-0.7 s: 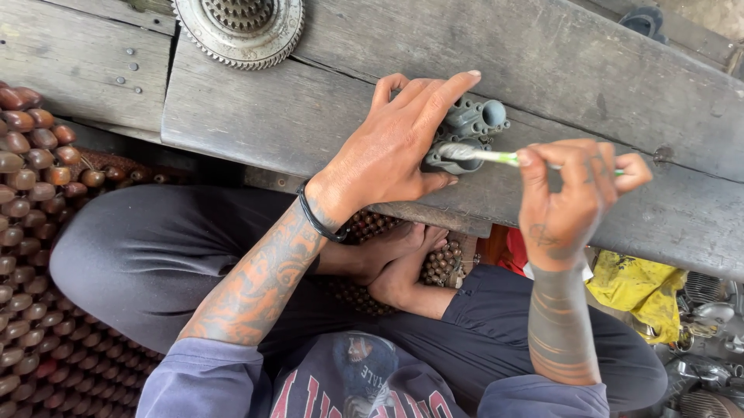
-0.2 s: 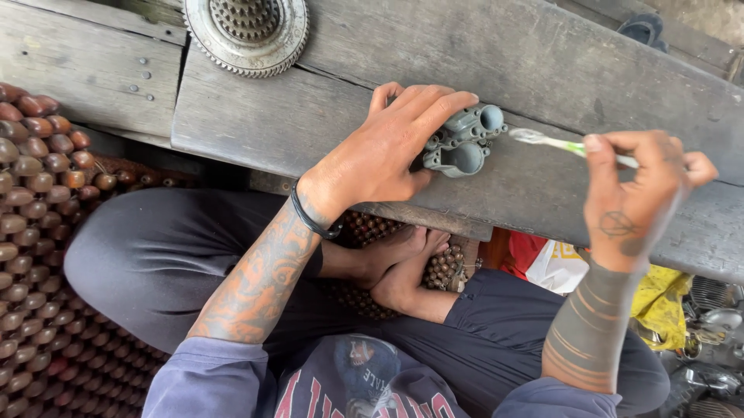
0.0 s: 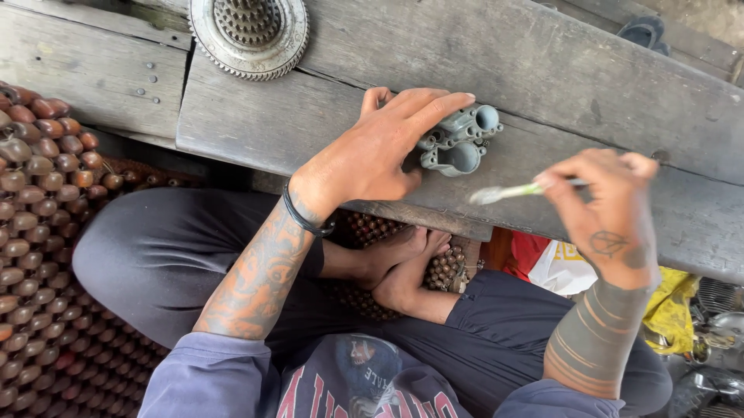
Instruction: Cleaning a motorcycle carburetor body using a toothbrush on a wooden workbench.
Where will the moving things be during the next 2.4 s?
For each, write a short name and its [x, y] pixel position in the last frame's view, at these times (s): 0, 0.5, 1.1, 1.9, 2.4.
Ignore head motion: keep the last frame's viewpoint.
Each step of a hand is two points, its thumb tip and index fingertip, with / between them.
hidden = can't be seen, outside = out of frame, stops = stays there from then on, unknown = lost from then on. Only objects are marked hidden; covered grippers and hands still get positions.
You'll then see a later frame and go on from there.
green and white toothbrush: [541, 187] [536, 163] [568, 185] [536, 161] [561, 153]
left hand: [404, 175]/[468, 100] [410, 168]/[462, 102] [429, 164]/[440, 97] [434, 160]/[440, 96] [439, 159]/[446, 96]
right hand: [538, 182]/[540, 184] [512, 163]/[530, 159] [569, 173]/[567, 188] [525, 165]/[539, 154] [549, 155]/[558, 147]

